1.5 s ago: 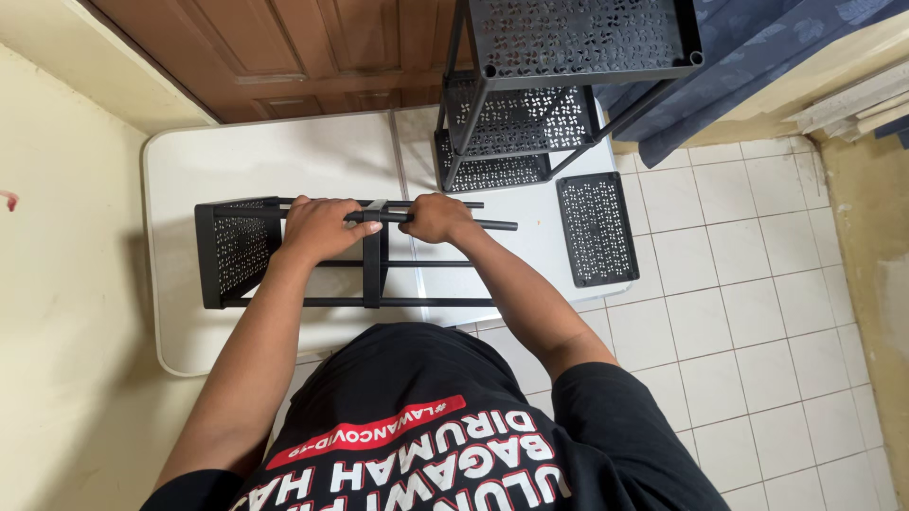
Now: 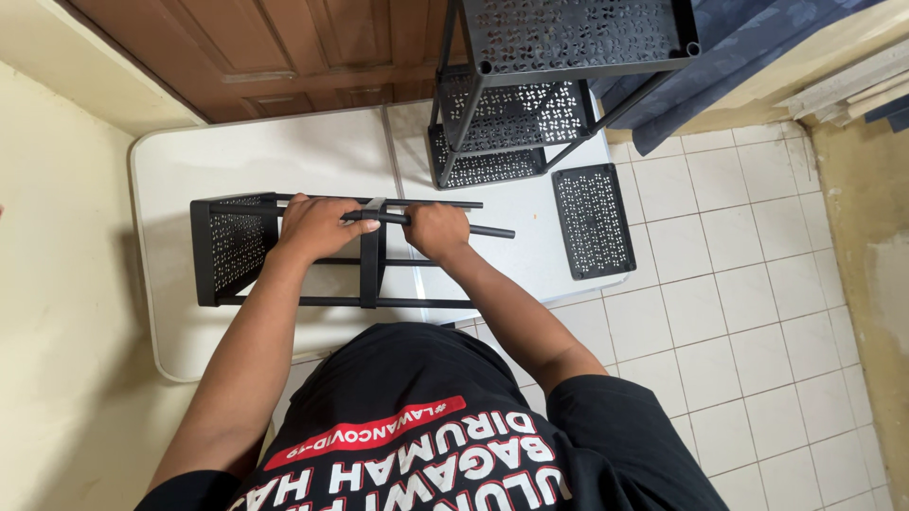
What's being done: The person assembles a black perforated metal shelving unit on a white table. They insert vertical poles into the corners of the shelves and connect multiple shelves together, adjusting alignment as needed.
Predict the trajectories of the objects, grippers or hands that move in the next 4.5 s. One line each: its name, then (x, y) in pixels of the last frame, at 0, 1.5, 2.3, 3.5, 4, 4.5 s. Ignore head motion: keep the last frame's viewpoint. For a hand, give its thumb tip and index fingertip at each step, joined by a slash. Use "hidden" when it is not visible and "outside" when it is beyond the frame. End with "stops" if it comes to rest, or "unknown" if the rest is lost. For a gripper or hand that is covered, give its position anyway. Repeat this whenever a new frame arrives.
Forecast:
left hand: (377, 227)/(354, 229) (369, 223)/(352, 214) (358, 224)/(358, 212) (355, 209)/(360, 215) (345, 205)/(341, 219) (357, 224)/(356, 216)
right hand: (409, 222)/(409, 221) (394, 227)/(410, 222) (394, 234)/(414, 233) (402, 235)/(413, 231) (404, 247)/(413, 243) (408, 242)/(413, 238)

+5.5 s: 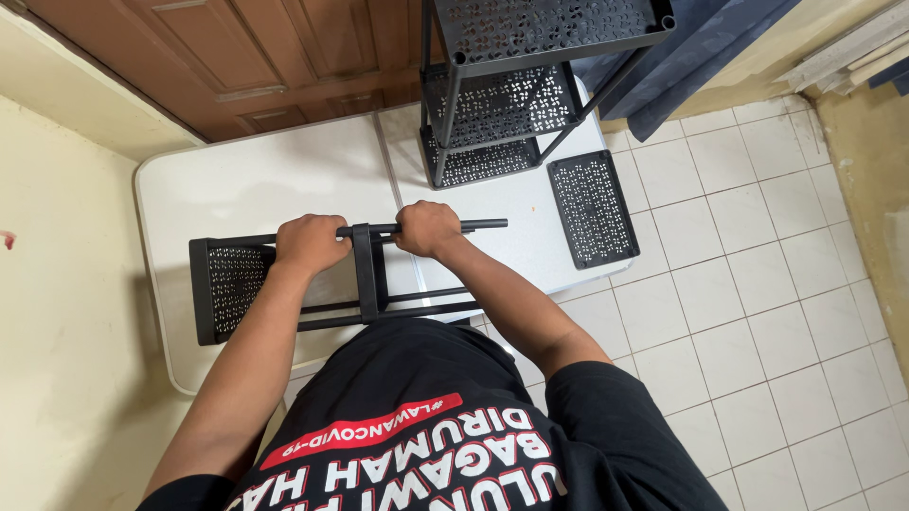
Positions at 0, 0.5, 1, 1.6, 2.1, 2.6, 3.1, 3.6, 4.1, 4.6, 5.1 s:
left hand: (347, 241)/(343, 231) (344, 246)/(345, 232) (352, 244)/(351, 229) (365, 234)/(358, 231) (382, 236)/(356, 237) (382, 238)/(357, 237) (384, 237)/(359, 237) (385, 237)/(359, 237) (386, 236)/(358, 237) (385, 236)/(360, 233) (380, 226)/(355, 234)

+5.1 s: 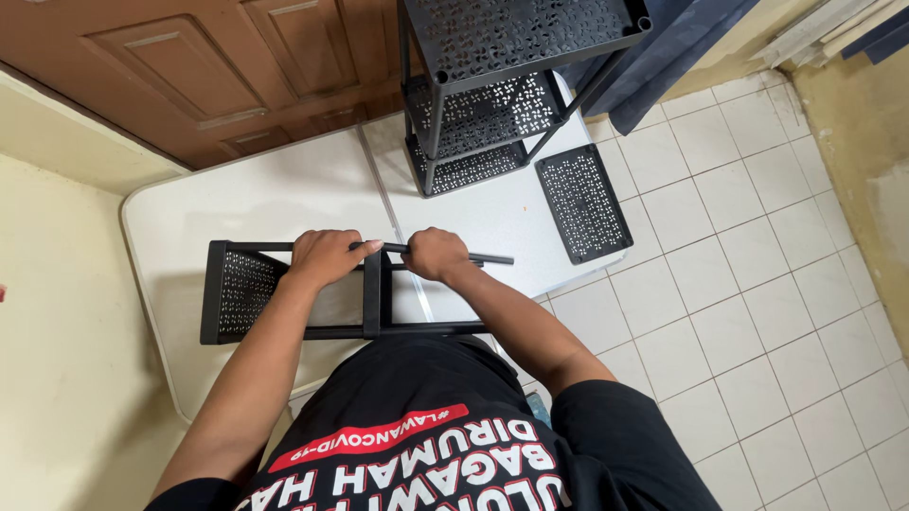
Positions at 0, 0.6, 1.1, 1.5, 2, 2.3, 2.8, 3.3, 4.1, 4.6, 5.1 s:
partly assembled black two-tier shelf unit: (375, 290) (372, 290) (352, 260) (351, 254) (352, 253) (349, 253) (366, 259) (368, 224) stops
short black pole: (447, 254) (457, 237) (487, 247) (479, 264) (483, 254) (485, 239) (511, 220) (589, 198) (601, 198) (626, 194) (601, 183)
left hand: (380, 245)/(356, 255) (373, 244)/(354, 252) (336, 215)/(325, 224) (335, 209)/(322, 218) (337, 215)/(325, 198) (340, 213)/(332, 194) (378, 204)/(371, 191) (531, 196)/(527, 186) (571, 184)/(565, 178) (608, 180)/(609, 157) (610, 177)/(606, 160)
right hand: (406, 259)/(418, 257) (416, 233)/(429, 235) (433, 243)/(450, 246) (427, 275)/(440, 263) (435, 253)/(449, 250) (444, 231)/(455, 236) (488, 212)/(479, 210) (602, 179)/(597, 175) (637, 224)/(636, 217) (641, 229)/(642, 225) (611, 211)/(614, 207)

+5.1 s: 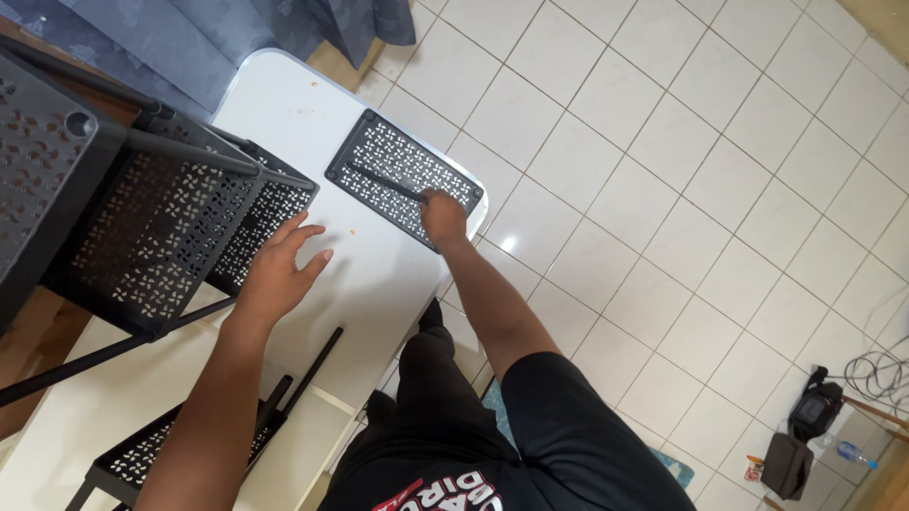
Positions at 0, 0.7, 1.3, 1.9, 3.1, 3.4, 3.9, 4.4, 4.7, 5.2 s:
partly assembled black two-tier shelf unit: (145, 454) (145, 454) (145, 454) (145, 454) outside outside outside outside outside (157, 507)
short black pole: (391, 183) (380, 205) (383, 212) (387, 219) stops
left hand: (331, 255)/(322, 229) (307, 284)/(301, 262) (193, 419)/(182, 396) outside outside outside outside outside outside outside
right hand: (421, 204)/(423, 193) (414, 219)/(416, 212) (322, 295)/(319, 283) (212, 475)/(205, 447) outside outside outside outside outside (122, 486)/(151, 478)

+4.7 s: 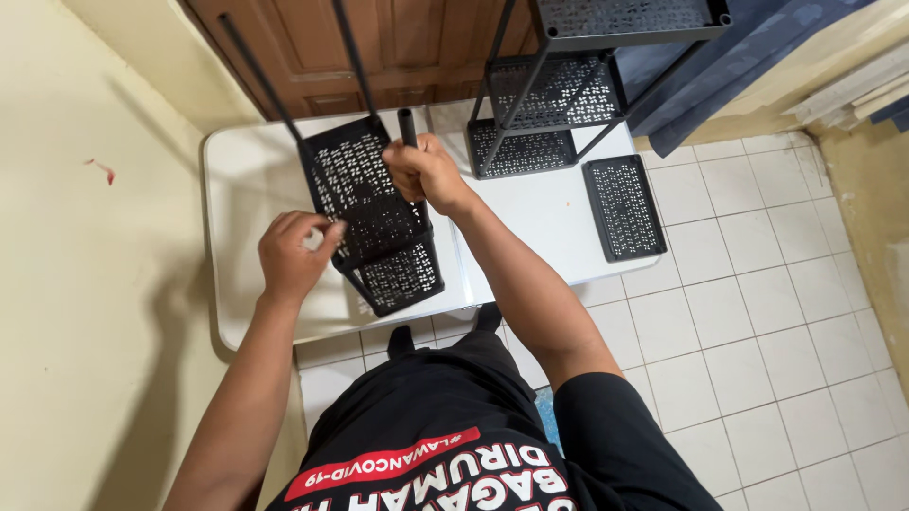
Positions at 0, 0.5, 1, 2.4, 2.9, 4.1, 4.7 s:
partly assembled black two-tier shelf unit: (369, 206) (404, 201) (425, 223) (408, 219) (405, 214) (398, 218) (393, 211)
left hand: (343, 226)/(327, 230) (419, 269)/(416, 256) (463, 272)/(456, 270) (440, 244)/(414, 205) (434, 235)/(407, 198) (421, 238)/(394, 200) (439, 234)/(409, 180)
right hand: (390, 151)/(418, 170) (458, 158)/(480, 170) (497, 135)/(503, 160) (490, 119)/(495, 155) (475, 119)/(493, 140) (462, 115)/(474, 133) (482, 111)/(500, 144)

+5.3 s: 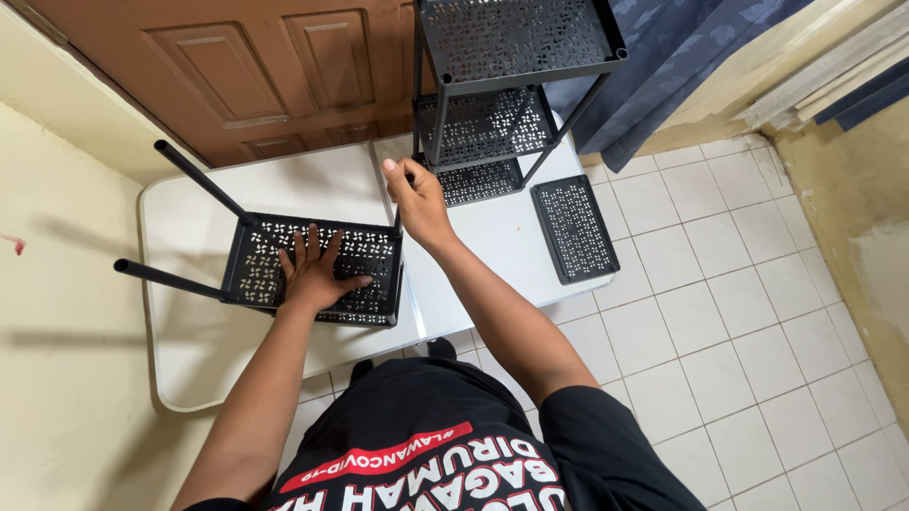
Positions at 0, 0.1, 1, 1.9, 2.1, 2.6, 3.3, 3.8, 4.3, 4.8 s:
partly assembled black two-tier shelf unit: (320, 268) (320, 269) (315, 277) (320, 263) (321, 266) (329, 271) (343, 256) (358, 255) (358, 262) (344, 261)
left hand: (373, 284)/(338, 232) (373, 284)/(338, 232) (320, 226)/(312, 211) (315, 230)/(305, 222) (316, 242)/(310, 230) (317, 243)/(311, 241) (333, 247)/(322, 245) (343, 242)/(308, 234) (351, 256)/(317, 250) (343, 263)/(303, 257)
right hand: (387, 162)/(396, 192) (392, 156)/(401, 190) (373, 198)/(385, 228) (394, 236)/(386, 247) (401, 251)/(393, 264) (420, 216)/(408, 211) (414, 187)/(415, 191) (404, 225)/(412, 221) (397, 242)/(413, 237) (396, 220)/(398, 228)

